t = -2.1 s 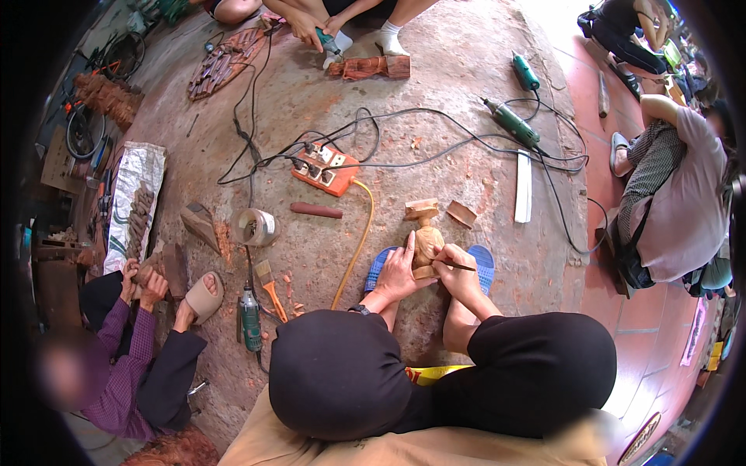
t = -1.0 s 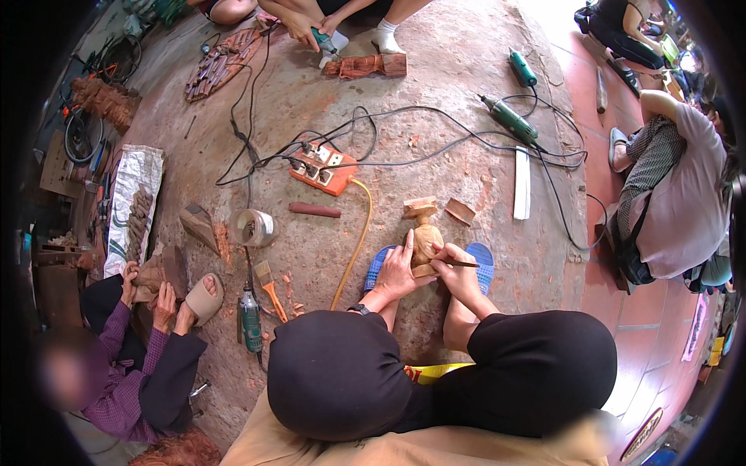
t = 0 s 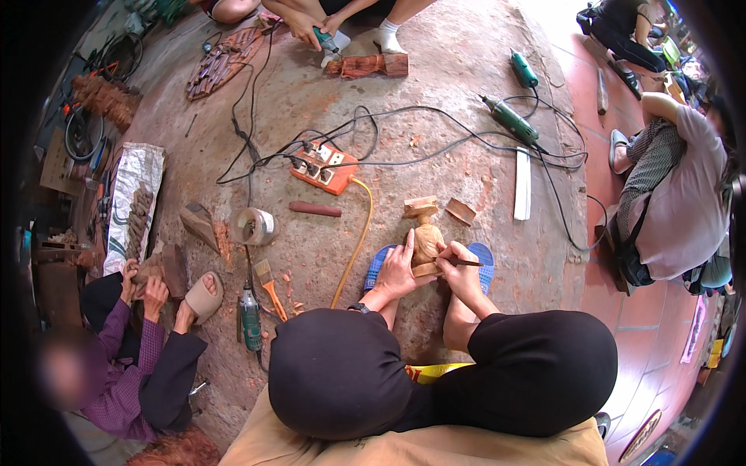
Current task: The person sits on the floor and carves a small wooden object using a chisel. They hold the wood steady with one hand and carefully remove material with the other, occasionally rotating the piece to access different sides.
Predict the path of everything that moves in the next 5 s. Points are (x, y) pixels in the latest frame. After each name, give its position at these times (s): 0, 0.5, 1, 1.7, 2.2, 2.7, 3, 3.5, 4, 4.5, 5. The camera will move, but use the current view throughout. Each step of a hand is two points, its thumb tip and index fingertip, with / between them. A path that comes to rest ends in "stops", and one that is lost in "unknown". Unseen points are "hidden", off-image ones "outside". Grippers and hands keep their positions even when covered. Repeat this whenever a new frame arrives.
thin dark metal chisel: (462, 261) (455, 263) (470, 259) (463, 275) (466, 266) (452, 262) (458, 257) (454, 263) (459, 262) (443, 256) (443, 252)

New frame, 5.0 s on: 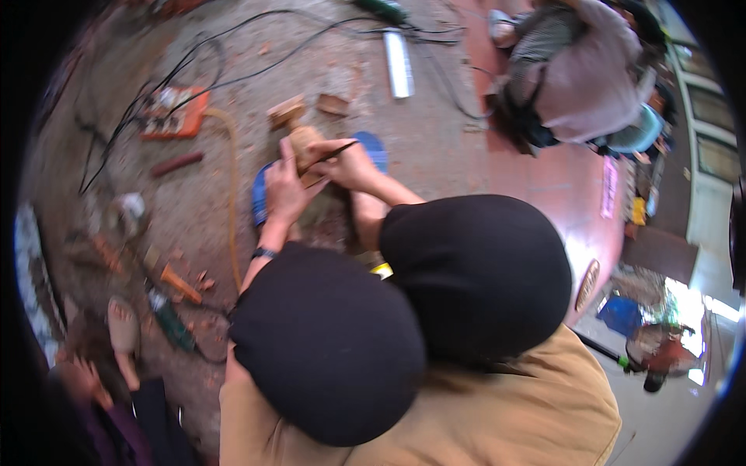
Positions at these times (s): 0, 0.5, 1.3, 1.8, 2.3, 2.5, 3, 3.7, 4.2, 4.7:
thin dark metal chisel: (330, 155) (370, 149) (363, 152) (360, 159) (358, 160) (362, 150) (350, 160) (349, 153) (359, 155) (361, 157)
right hand: (315, 169)/(319, 162) (335, 154)/(336, 151) (336, 157)/(341, 156) (331, 167)/(336, 167) (329, 168)/(335, 168) (332, 160)/(336, 158) (326, 169)/(331, 168) (326, 162)/(331, 160) (330, 165)/(333, 163) (333, 164)/(338, 164)

